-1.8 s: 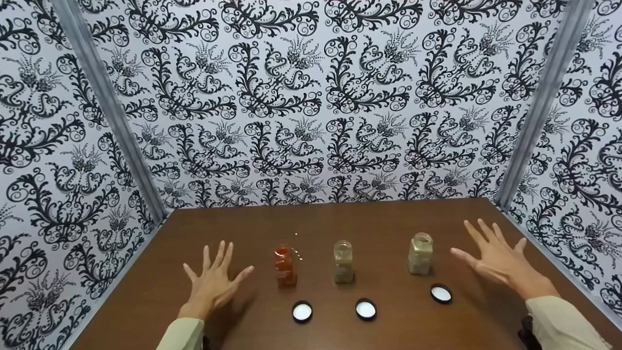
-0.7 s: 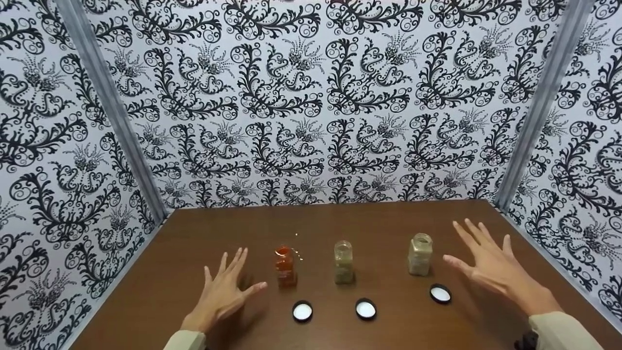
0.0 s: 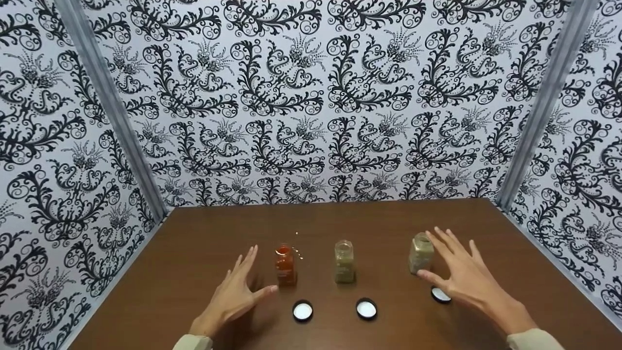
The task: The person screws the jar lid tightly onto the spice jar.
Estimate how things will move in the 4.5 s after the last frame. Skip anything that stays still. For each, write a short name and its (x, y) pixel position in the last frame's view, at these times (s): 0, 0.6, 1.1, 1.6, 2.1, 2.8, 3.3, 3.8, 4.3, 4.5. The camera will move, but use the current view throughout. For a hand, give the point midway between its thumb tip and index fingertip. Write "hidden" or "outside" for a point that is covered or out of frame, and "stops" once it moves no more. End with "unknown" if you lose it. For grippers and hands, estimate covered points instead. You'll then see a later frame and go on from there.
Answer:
black jar lid with white liner: (302, 311) (302, 311) (302, 311) (302, 311) (302, 311) (302, 311) (301, 310) (302, 308) (302, 300) (300, 294)
left hand: (267, 268) (275, 271) (277, 268) (281, 265) (284, 263) (288, 261) stops
right hand: (424, 254) (392, 266) (362, 276) (336, 283) (306, 304) (293, 304) (293, 317) (298, 317) (299, 307) (297, 300)

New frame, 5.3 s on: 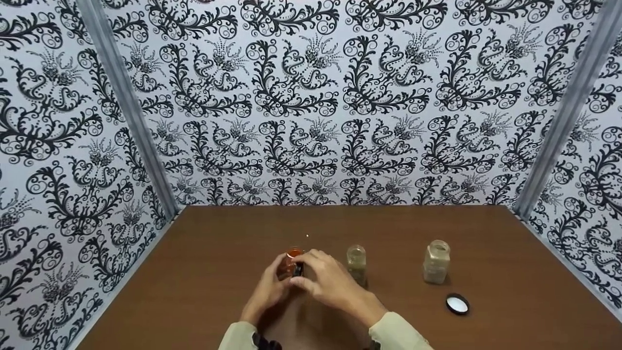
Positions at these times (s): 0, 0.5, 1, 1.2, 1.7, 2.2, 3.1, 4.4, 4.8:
black jar lid with white liner: (298, 269) (297, 258) (297, 252) stops
right hand: (292, 273) (291, 262) (294, 255) (294, 253) (295, 250) (296, 253) stops

